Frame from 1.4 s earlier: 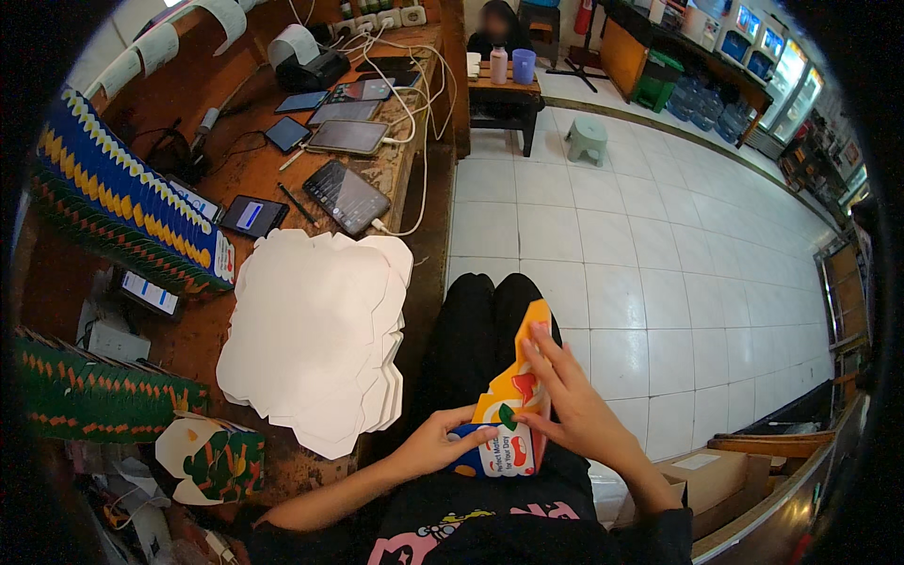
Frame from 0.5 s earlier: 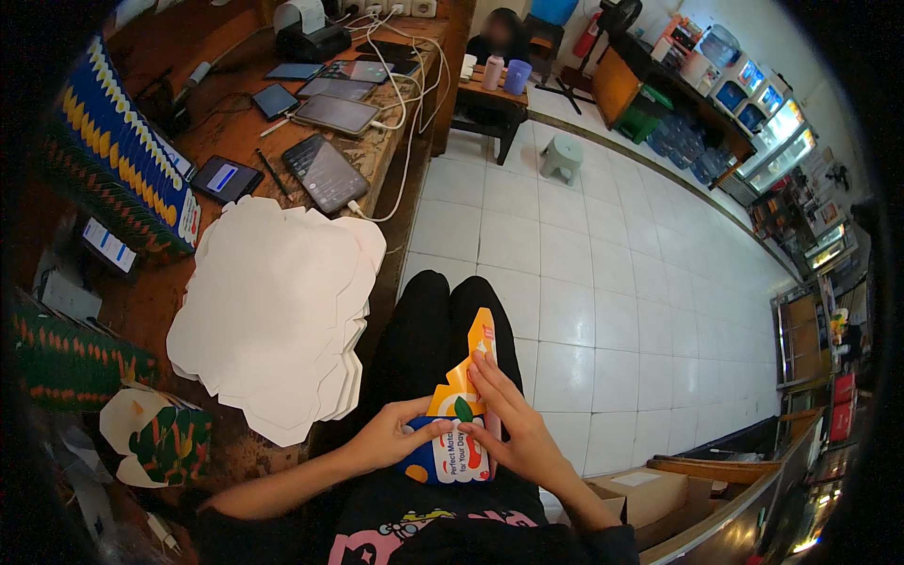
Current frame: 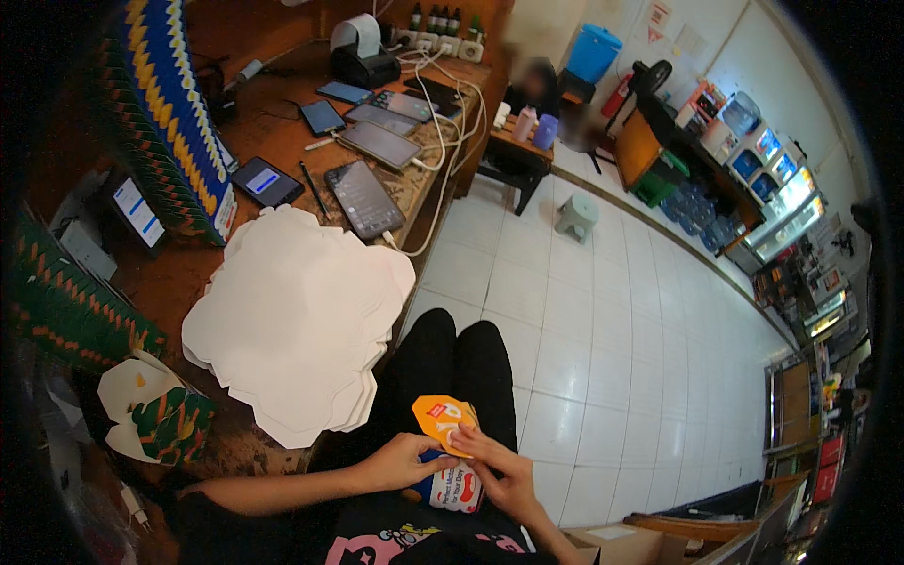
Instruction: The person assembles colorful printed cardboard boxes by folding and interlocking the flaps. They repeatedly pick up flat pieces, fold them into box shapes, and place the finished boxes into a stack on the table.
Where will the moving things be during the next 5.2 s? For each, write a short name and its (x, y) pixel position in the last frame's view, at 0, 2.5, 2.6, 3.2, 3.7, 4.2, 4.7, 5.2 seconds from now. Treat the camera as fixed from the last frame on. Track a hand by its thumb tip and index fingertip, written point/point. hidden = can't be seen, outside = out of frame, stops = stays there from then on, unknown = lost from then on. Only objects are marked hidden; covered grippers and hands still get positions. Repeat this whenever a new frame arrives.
colorful printed cardboard box: (449, 452) (451, 428) (449, 427) (443, 451) (462, 475) (474, 459) (454, 474) (453, 474)
left hand: (457, 466)/(456, 451) (452, 443)/(456, 425) (455, 446)/(457, 428) (460, 452)/(464, 443) (461, 495)/(459, 478) (458, 449)/(468, 441) (461, 456)/(464, 457) (462, 461)/(464, 460)
right hand: (467, 461)/(458, 436) (479, 455)/(498, 463) (473, 463)/(489, 463) (486, 474)/(505, 455) (476, 478)/(466, 423) (514, 449)/(507, 427) (498, 468)/(490, 449) (492, 473)/(483, 462)

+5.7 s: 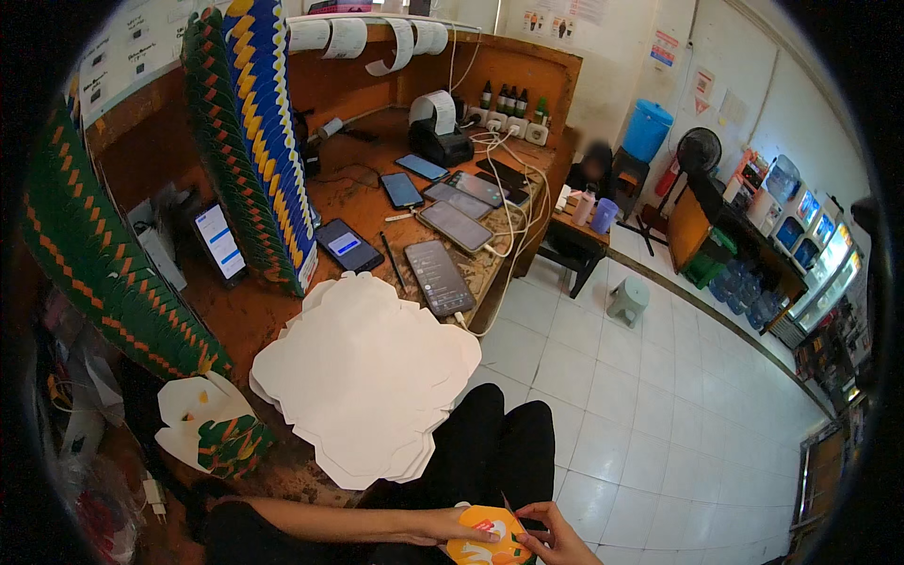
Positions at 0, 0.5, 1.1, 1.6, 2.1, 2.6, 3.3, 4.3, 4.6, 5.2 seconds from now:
colorful printed cardboard box: (489, 537) (532, 464) (388, 408) (271, 407) (166, 403) (197, 416) (209, 420) (240, 414) (235, 417) (260, 422)
left hand: (498, 536)/(503, 533) (469, 469)/(455, 395) (411, 508)/(334, 398) (200, 463)/(174, 352) (262, 485)/(173, 434) (264, 490)/(189, 445) (271, 491)/(188, 443) (265, 497)/(199, 438) (282, 509)/(205, 434) (292, 502)/(220, 430)
right hand: (518, 540)/(524, 509) (554, 510)/(581, 438) (434, 498)/(463, 431) (377, 455)/(333, 342) (189, 406)/(176, 325) (221, 440)/(191, 344) (254, 460)/(192, 358) (293, 477)/(233, 385) (294, 474)/(235, 387) (309, 466)/(252, 393)

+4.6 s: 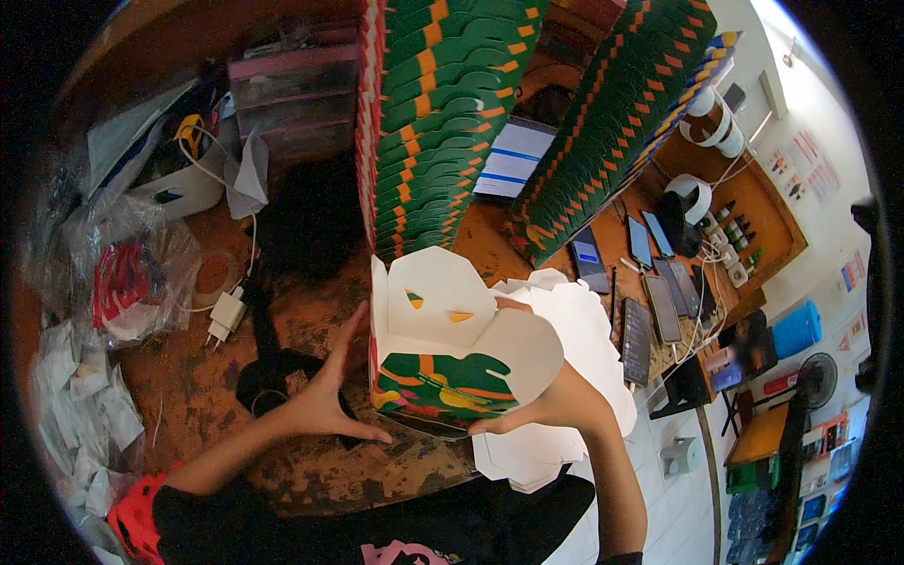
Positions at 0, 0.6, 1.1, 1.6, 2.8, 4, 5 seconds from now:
colorful printed cardboard box: (452, 343) (460, 361) (460, 353) (456, 335) (424, 368) (411, 357) (391, 316)
colorful printed cardboard box: (565, 360) (565, 360) (565, 360) (565, 360) (565, 360) (565, 360) (649, 426)
left hand: (385, 439)/(361, 314) (405, 442)/(390, 327) (403, 441)/(385, 325) (395, 412)/(388, 371) (395, 448)/(385, 340) (363, 437)/(352, 370) (391, 479)/(390, 464)
right hand: (472, 438)/(476, 316) (488, 437)/(487, 335) (465, 421)/(498, 325) (452, 413)/(497, 321) (429, 411)/(401, 398) (416, 389)/(410, 374) (661, 482)/(680, 475)

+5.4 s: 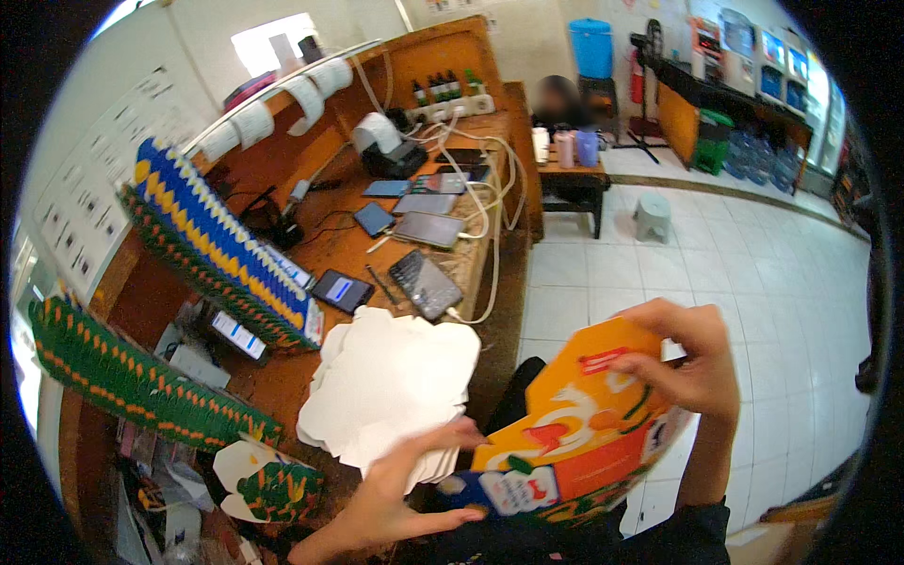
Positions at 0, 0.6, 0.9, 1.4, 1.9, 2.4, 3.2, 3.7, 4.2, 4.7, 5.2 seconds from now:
colorful printed cardboard box: (572, 431) (554, 474) (572, 456) (511, 428) (505, 409) (515, 443) (545, 509) (541, 511) (547, 521) (551, 522) (529, 464)
left hand: (471, 507)/(452, 442) (528, 465)/(524, 443) (488, 412)/(510, 421) (530, 451)/(526, 435) (529, 451)/(526, 429) (537, 480)/(536, 470) (526, 503)/(537, 498) (529, 494)/(542, 497) (546, 516)/(556, 510) (547, 539)/(553, 539) (473, 459)/(525, 458)
right hand: (611, 364)/(614, 325) (542, 466)/(538, 426) (597, 445)/(590, 429) (563, 489)/(577, 472) (552, 480)/(566, 464) (560, 502)/(574, 470) (580, 493)/(570, 474) (580, 514)/(561, 485) (592, 528)/(573, 518) (579, 532)/(589, 501) (556, 541)/(543, 528)

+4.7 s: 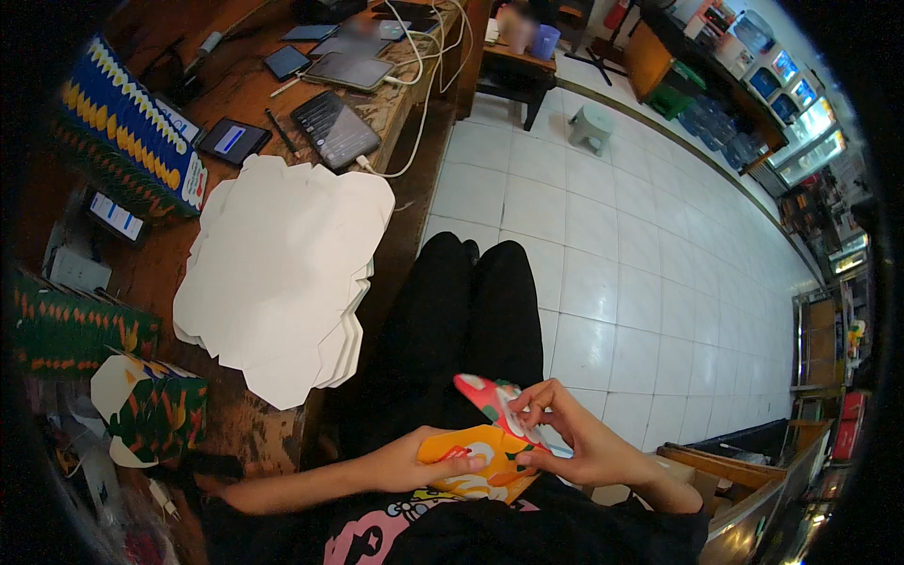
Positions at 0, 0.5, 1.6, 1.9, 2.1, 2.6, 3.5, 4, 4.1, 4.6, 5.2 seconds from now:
colorful printed cardboard box: (487, 446) (461, 368) (473, 407) (470, 410) (462, 388) (446, 379) hidden hidden hidden (465, 408) (457, 436)
left hand: (482, 467)/(482, 460) (387, 361)/(446, 357) (467, 428)/(476, 421) (461, 421)/(469, 407) (395, 352)/(458, 366) (452, 394)/(460, 376) (476, 391)/(478, 372) (469, 403)/(470, 386) (466, 404)/(466, 388) (450, 434)/(451, 419) (463, 424)/(469, 426)
right hand: (521, 460)/(533, 423) (494, 472)/(480, 456) (505, 420)/(501, 384) (508, 400)/(506, 386) (519, 425)/(511, 419) (477, 433)/(496, 413) (449, 448)/(461, 415) (458, 410)/(465, 376) (446, 406)/(450, 371) (466, 427)/(468, 377) (478, 423)/(471, 387)

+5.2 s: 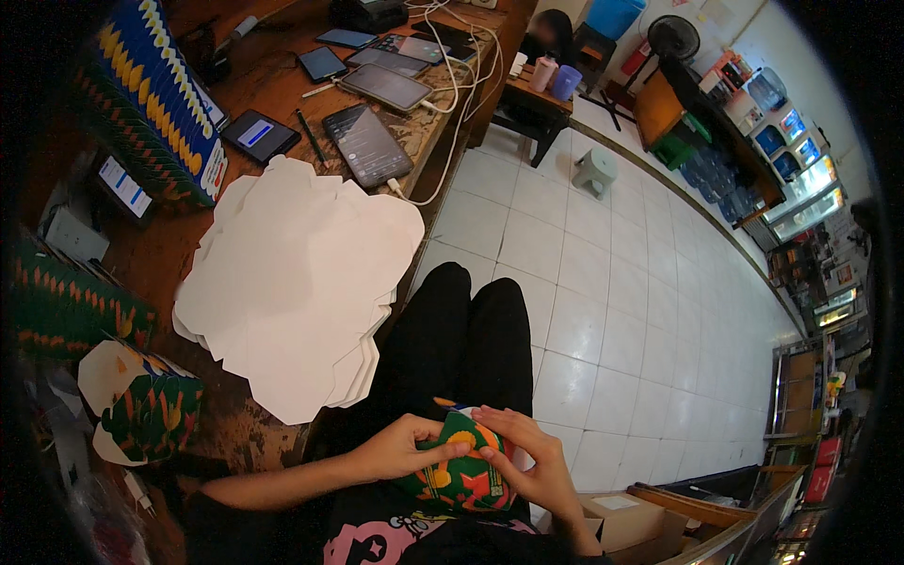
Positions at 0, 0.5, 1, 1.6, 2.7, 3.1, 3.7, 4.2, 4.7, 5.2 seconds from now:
colorful printed cardboard box: (459, 463) (488, 448) (463, 461) (464, 463) (471, 398) (244, 310) (104, 399) (132, 394) (136, 384) (138, 381)
left hand: (468, 452)/(469, 454) (464, 434)/(472, 417) (469, 454)/(477, 440) (473, 458)/(484, 444) (441, 468)/(453, 402) (118, 472)/(67, 443) (189, 464)/(153, 439) (174, 465)/(146, 443) (167, 464)/(123, 418) (179, 467)/(120, 415)
right hand: (482, 453)/(478, 419) (533, 425)/(528, 403) (509, 458)/(495, 434) (515, 473)/(502, 451) (517, 453)/(523, 348) (312, 365)/(302, 227) (138, 425)/(94, 310) (163, 435)/(123, 327) (173, 426)/(140, 331) (204, 428)/(137, 328)

